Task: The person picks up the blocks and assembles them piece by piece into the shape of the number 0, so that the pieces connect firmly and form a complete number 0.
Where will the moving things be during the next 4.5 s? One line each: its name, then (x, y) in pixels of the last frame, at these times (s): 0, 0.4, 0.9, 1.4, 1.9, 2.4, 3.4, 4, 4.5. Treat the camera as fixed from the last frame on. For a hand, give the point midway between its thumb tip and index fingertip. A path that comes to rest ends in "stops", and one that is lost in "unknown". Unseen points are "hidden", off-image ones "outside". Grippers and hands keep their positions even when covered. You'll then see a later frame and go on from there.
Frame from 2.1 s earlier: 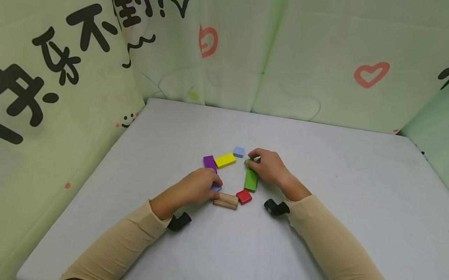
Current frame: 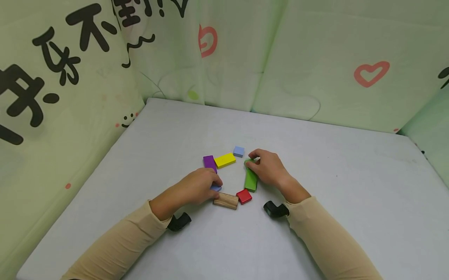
left hand: (227, 191) (227, 191) (226, 191) (227, 191) (227, 191) (227, 191) (227, 188) (219, 171) (224, 169)
right hand: (254, 160) (255, 159) (257, 164) (257, 175) (256, 182) stops

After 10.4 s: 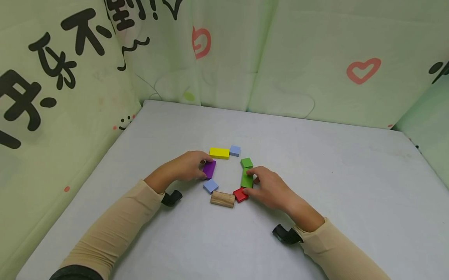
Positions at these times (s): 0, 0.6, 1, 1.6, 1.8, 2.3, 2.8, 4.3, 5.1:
left hand: (216, 168) (216, 168) (216, 168) (217, 165) (219, 161) (230, 158) (231, 158) (241, 151) (241, 152)

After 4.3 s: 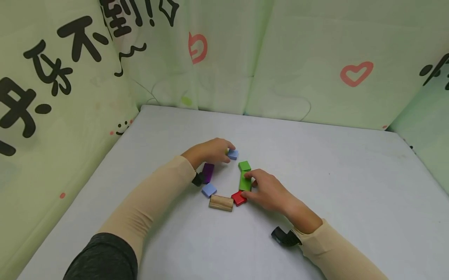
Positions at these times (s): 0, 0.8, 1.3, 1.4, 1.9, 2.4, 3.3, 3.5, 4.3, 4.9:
light blue square block: (232, 155) (231, 159) (232, 159) (232, 159) (226, 158) (225, 159) (218, 158) stops
left hand: (239, 155) (238, 156) (241, 157) (241, 157) (234, 156) (234, 157) (226, 157) stops

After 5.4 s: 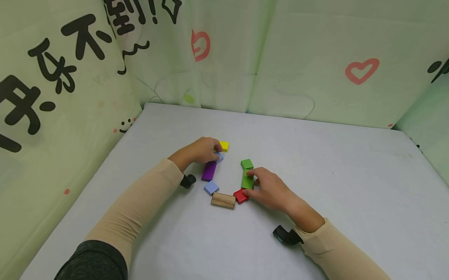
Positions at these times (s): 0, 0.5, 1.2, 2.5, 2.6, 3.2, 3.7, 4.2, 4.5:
yellow rectangular block: (223, 145) (223, 145) (223, 145) (221, 145) (221, 145) (226, 146) (232, 147) (235, 151) (237, 153)
left hand: (226, 155) (226, 153) (225, 142) (225, 144) (226, 144) (231, 143) (236, 145) (239, 149) (241, 151)

